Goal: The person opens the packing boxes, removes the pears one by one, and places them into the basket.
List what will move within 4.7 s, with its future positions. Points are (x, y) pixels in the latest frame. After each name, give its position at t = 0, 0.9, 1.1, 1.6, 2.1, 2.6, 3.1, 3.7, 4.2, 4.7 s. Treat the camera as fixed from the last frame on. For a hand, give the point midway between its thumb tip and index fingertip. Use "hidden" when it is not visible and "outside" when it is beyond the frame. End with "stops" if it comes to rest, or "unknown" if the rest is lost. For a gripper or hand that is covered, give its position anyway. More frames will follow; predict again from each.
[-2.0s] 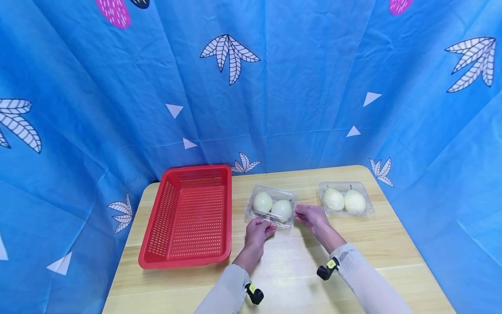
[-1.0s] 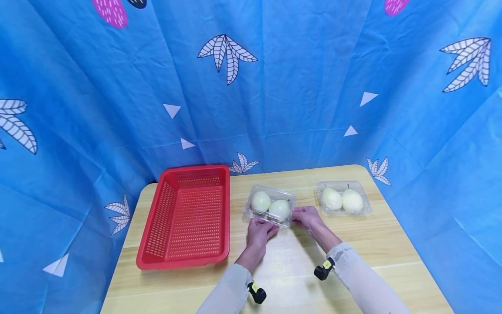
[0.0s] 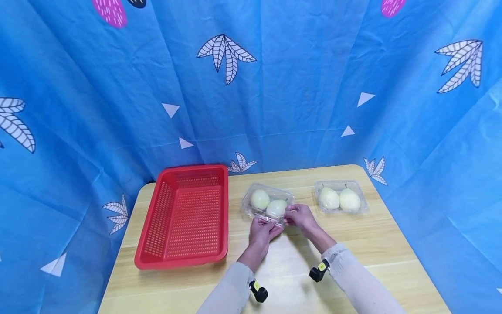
left hand: (268, 220) (247, 213) (247, 214) (248, 216) (249, 221) (248, 222) stops
right hand: (282, 214) (283, 213) (284, 213) (285, 211) (289, 210) (289, 207) (289, 205) (287, 197) (287, 194) (285, 186)

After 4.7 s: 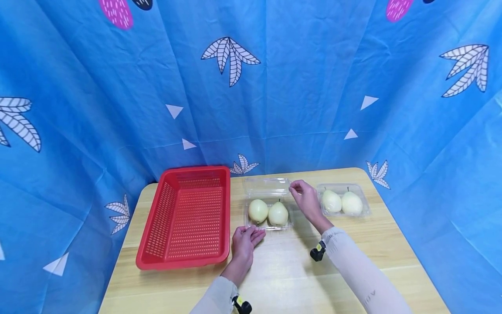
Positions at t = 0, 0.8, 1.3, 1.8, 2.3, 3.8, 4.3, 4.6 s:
right hand: (288, 188) (286, 182) (284, 183) (283, 185) (282, 188) (284, 194) (284, 199) (285, 200)

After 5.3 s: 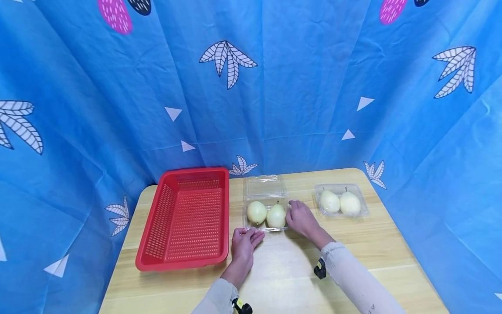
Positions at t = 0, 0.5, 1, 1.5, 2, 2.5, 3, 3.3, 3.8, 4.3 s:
pale yellow pear: (256, 212) (256, 212) (256, 212) (256, 212) (258, 211) (258, 211) (259, 211) (258, 211) (258, 208) (255, 198)
left hand: (248, 229) (248, 230) (249, 232) (255, 226) (257, 211) (254, 208) (255, 214) (255, 213) (255, 209) (253, 201)

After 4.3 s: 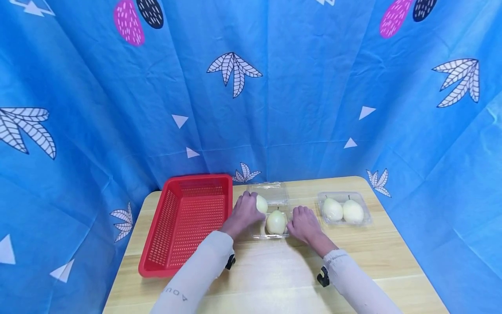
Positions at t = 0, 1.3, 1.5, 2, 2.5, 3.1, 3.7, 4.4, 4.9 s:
pale yellow pear: (259, 205) (241, 185) (236, 183) (226, 181) (217, 183) (207, 187) (198, 193) (191, 199) (189, 198)
left hand: (256, 207) (239, 184) (234, 182) (223, 181) (214, 184) (204, 188) (195, 193) (189, 198) (187, 198)

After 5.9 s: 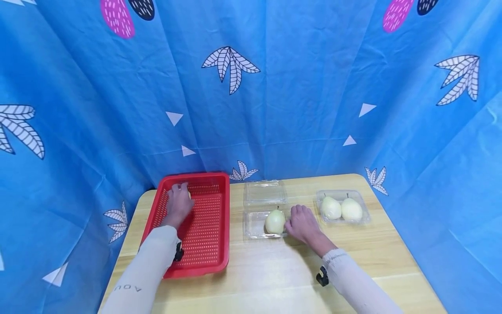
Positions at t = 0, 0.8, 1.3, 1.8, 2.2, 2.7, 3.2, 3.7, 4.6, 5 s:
left hand: (186, 192) (208, 184) (224, 187) (241, 190) (252, 194) (263, 201) (269, 210) (274, 214) stops

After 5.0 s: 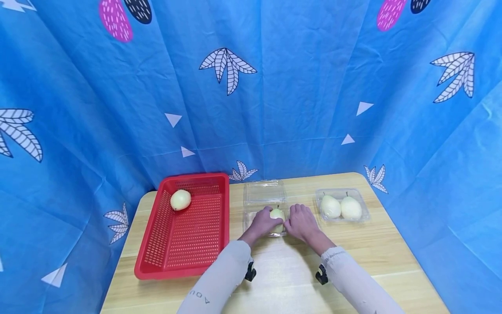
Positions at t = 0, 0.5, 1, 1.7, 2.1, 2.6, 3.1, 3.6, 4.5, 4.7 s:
pale yellow pear: (275, 219) (275, 219) (271, 213) (264, 200) (257, 193) (246, 185) (229, 181) (214, 183) (204, 192) (205, 195)
left hand: (275, 216) (275, 216) (271, 210) (263, 196) (257, 189) (246, 181) (228, 176) (211, 176) (203, 187) (204, 189)

